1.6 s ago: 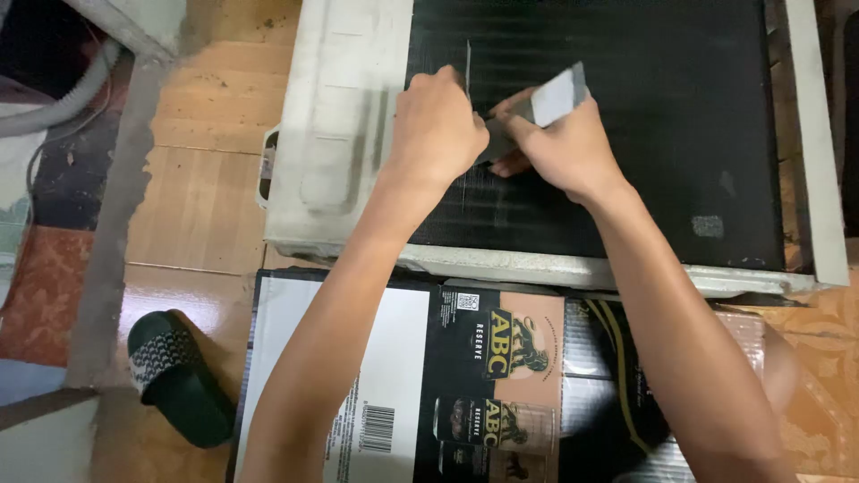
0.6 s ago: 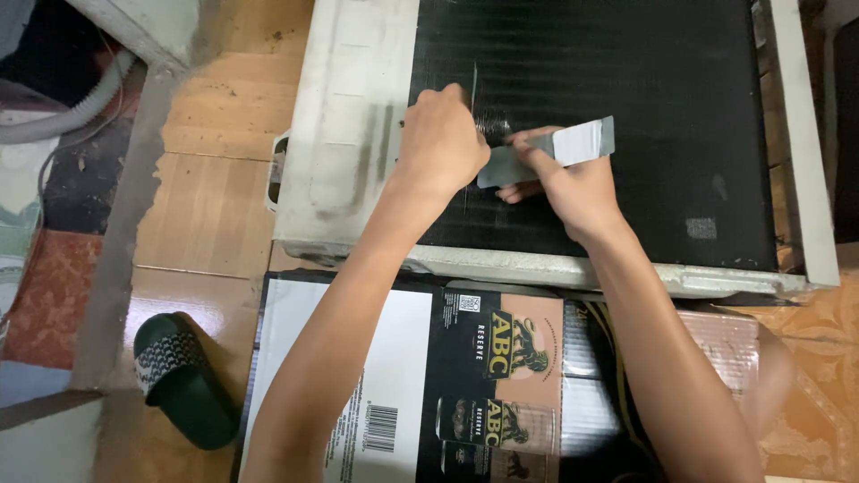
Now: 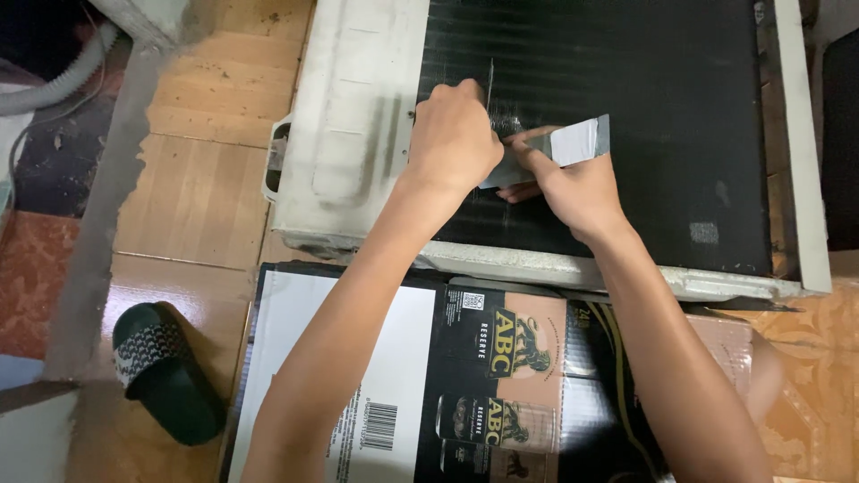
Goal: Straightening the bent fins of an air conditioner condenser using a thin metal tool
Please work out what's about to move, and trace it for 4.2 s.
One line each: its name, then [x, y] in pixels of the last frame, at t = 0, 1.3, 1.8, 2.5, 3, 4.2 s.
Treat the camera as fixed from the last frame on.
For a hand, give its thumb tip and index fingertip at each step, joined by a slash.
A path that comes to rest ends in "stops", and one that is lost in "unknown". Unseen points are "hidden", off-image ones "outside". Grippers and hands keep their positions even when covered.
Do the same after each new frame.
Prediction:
thin gray metal blade: [490, 91] [491, 101] [489, 100] [495, 114] [495, 113] [473, 99]
gray metal blade with white label: [542, 152] [543, 158] [537, 151] [558, 167] [550, 170] [598, 164]
left hand: [480, 131]/[470, 112] [483, 140]/[471, 120] [481, 138]/[473, 121] [477, 148]/[473, 135] [482, 145]/[474, 134] [482, 131]/[461, 111]
right hand: [519, 149]/[509, 145] [523, 158]/[510, 150] [514, 154]/[502, 147] [533, 161]/[524, 156] [523, 167]/[514, 160] [575, 152]/[568, 139]

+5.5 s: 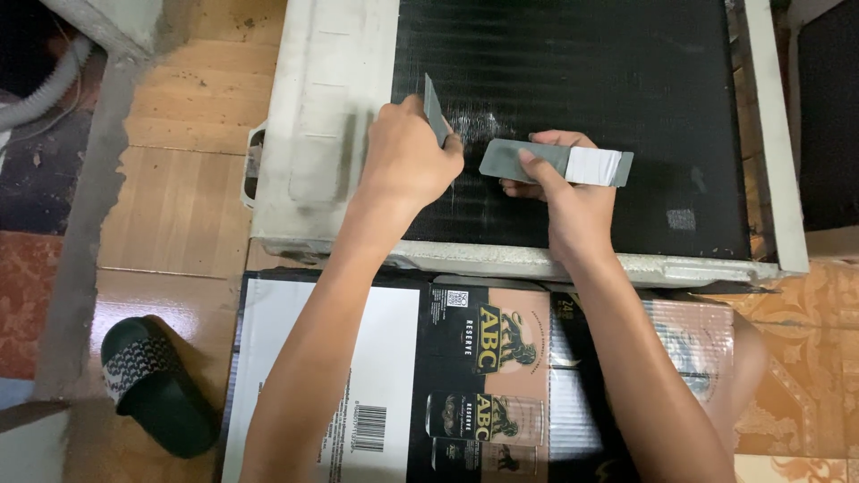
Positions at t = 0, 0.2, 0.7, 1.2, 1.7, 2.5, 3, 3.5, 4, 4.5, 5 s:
thin gray metal blade: [435, 114] [434, 114] [440, 109] [443, 105] [445, 104] [446, 97] [445, 101] [442, 105] [434, 110] [435, 98] [436, 98]
gray metal blade with white label: [556, 162] [552, 163] [521, 157] [518, 154] [519, 154] [499, 123] [526, 144] [555, 151] stops
right hand: [525, 155]/[537, 145] [524, 155]/[533, 144] [481, 168]/[492, 148] [488, 166]/[490, 145] [491, 166]/[491, 146] [475, 142]/[471, 133] [497, 145]/[495, 135] [531, 142]/[533, 135] stops

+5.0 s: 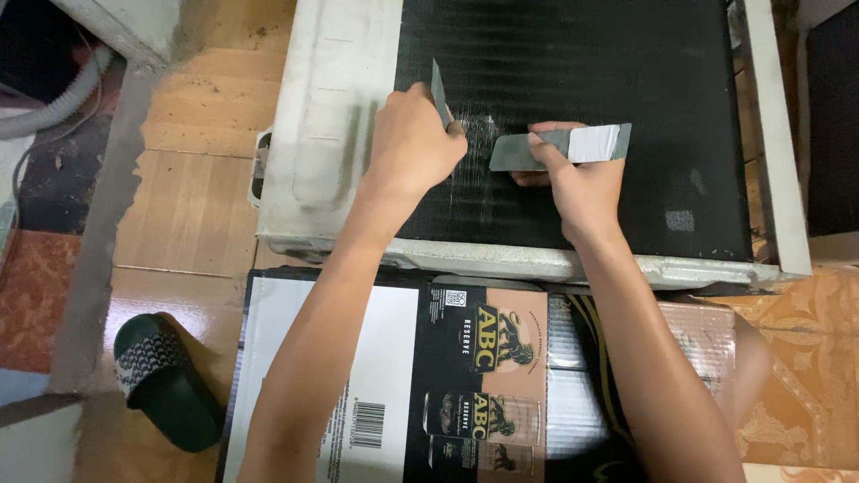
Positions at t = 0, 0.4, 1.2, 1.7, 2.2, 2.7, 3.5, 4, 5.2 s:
thin gray metal blade: [440, 98] [441, 97] [449, 75] [449, 77] [452, 79] [445, 82] [447, 67] [455, 62] [454, 58]
gray metal blade with white label: [560, 148] [558, 148] [530, 133] [520, 123] [518, 123] [533, 126] [523, 117] [520, 118] [525, 81]
left hand: [449, 128]/[434, 120] [451, 122]/[436, 121] [450, 109]/[438, 96] [450, 112]/[438, 100] [456, 112]/[439, 100] [450, 112]/[439, 103] [451, 98]/[439, 84] stops
right hand: [534, 144]/[534, 132] [534, 144]/[533, 131] [504, 132]/[502, 122] [496, 132]/[492, 117] [490, 125]/[487, 113] [509, 125]/[507, 115] [499, 119]/[495, 111] [497, 126]/[491, 116] [502, 83]/[501, 70]

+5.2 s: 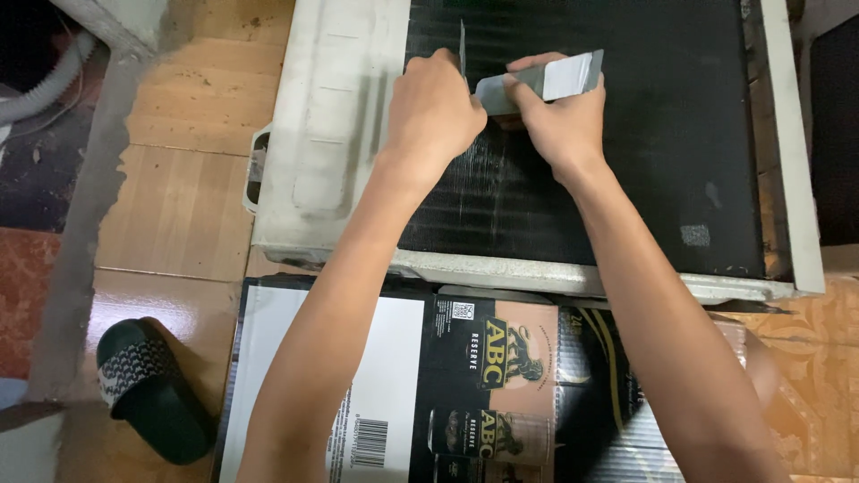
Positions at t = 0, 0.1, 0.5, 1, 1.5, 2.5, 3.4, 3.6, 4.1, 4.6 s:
thin gray metal blade: [463, 56] [464, 56] [463, 55] [461, 57] [462, 56] [461, 60] [463, 60] [466, 59] [452, 69] [451, 55]
gray metal blade with white label: [538, 83] [534, 78] [496, 47] [495, 51] [503, 54] [535, 103] [534, 103] [533, 105] [570, 94] [564, 95]
left hand: [462, 101]/[448, 79] [462, 102]/[450, 80] [458, 99]/[449, 86] [463, 111]/[447, 82] [465, 109]/[448, 84] [460, 100]/[446, 80] [459, 99]/[451, 83] [458, 100]/[449, 80] [459, 102]/[440, 84] [465, 78]/[442, 63]
right hand: [514, 85]/[513, 71] [510, 85]/[508, 67] [483, 72]/[483, 65] [492, 78]/[479, 76] [493, 76]/[491, 73] [510, 108]/[500, 96] [509, 113]/[500, 100] [505, 109]/[496, 100] [545, 90]/[535, 81] [542, 89]/[531, 81]

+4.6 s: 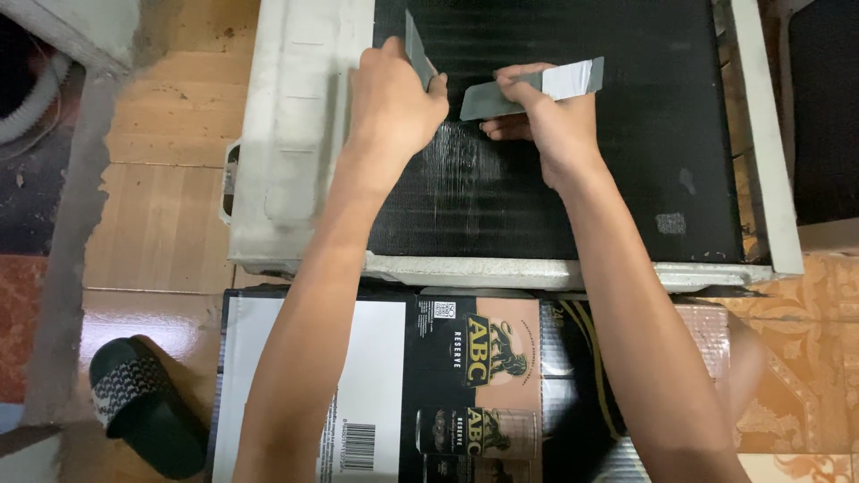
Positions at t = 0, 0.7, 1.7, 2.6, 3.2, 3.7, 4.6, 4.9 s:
gray metal blade with white label: [532, 89] [528, 90] [525, 94] [522, 97] [519, 100] [510, 105] stops
left hand: [433, 78]/[410, 64] [433, 81]/[420, 64] [428, 99]/[412, 88] [425, 89]/[419, 80] [423, 87]/[416, 68] [430, 90]/[424, 79] [432, 94]/[419, 81] [427, 93]/[416, 82]
right hand: [508, 84]/[498, 76] [501, 87]/[493, 79] [498, 94]/[489, 85] [495, 99]/[486, 89] [493, 101]/[486, 92] [483, 111]/[474, 99] [479, 116]/[471, 103] [480, 104]/[474, 92]

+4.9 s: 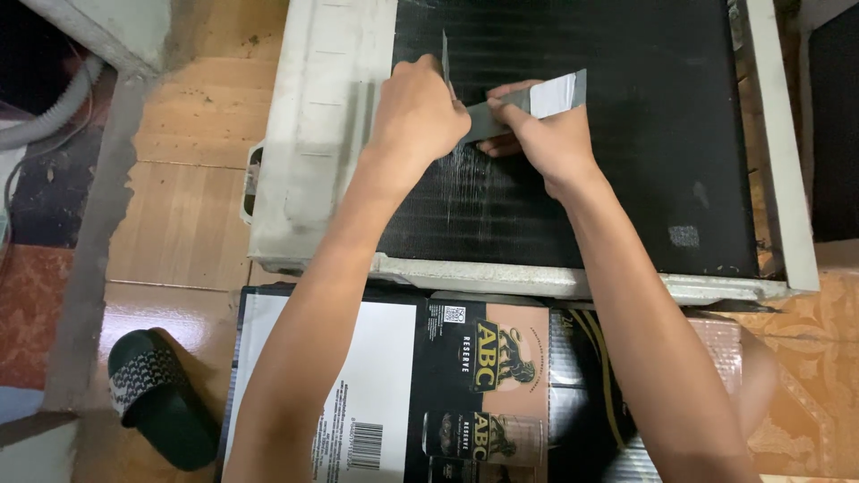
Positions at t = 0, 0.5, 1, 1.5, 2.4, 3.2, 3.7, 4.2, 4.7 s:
thin gray metal blade: [447, 67] [445, 77] [440, 78] [443, 76] [449, 70] [462, 70] stops
gray metal blade with white label: [522, 105] [523, 96] [494, 78] [498, 82] [531, 151] [522, 157] [513, 153] [507, 146] [483, 131]
left hand: [445, 97]/[434, 87] [446, 109]/[433, 95] [452, 108]/[434, 101] [454, 111]/[437, 102] [447, 105]/[438, 92] [460, 118]/[450, 91] [461, 124]/[454, 100] stops
right hand: [496, 109]/[490, 98] [496, 100]/[491, 89] [479, 91]/[479, 82] [480, 92]/[474, 81] [502, 157]/[494, 142] [494, 168]/[488, 154] [491, 165]/[479, 154] [481, 153]/[477, 143] [472, 140]/[481, 148]

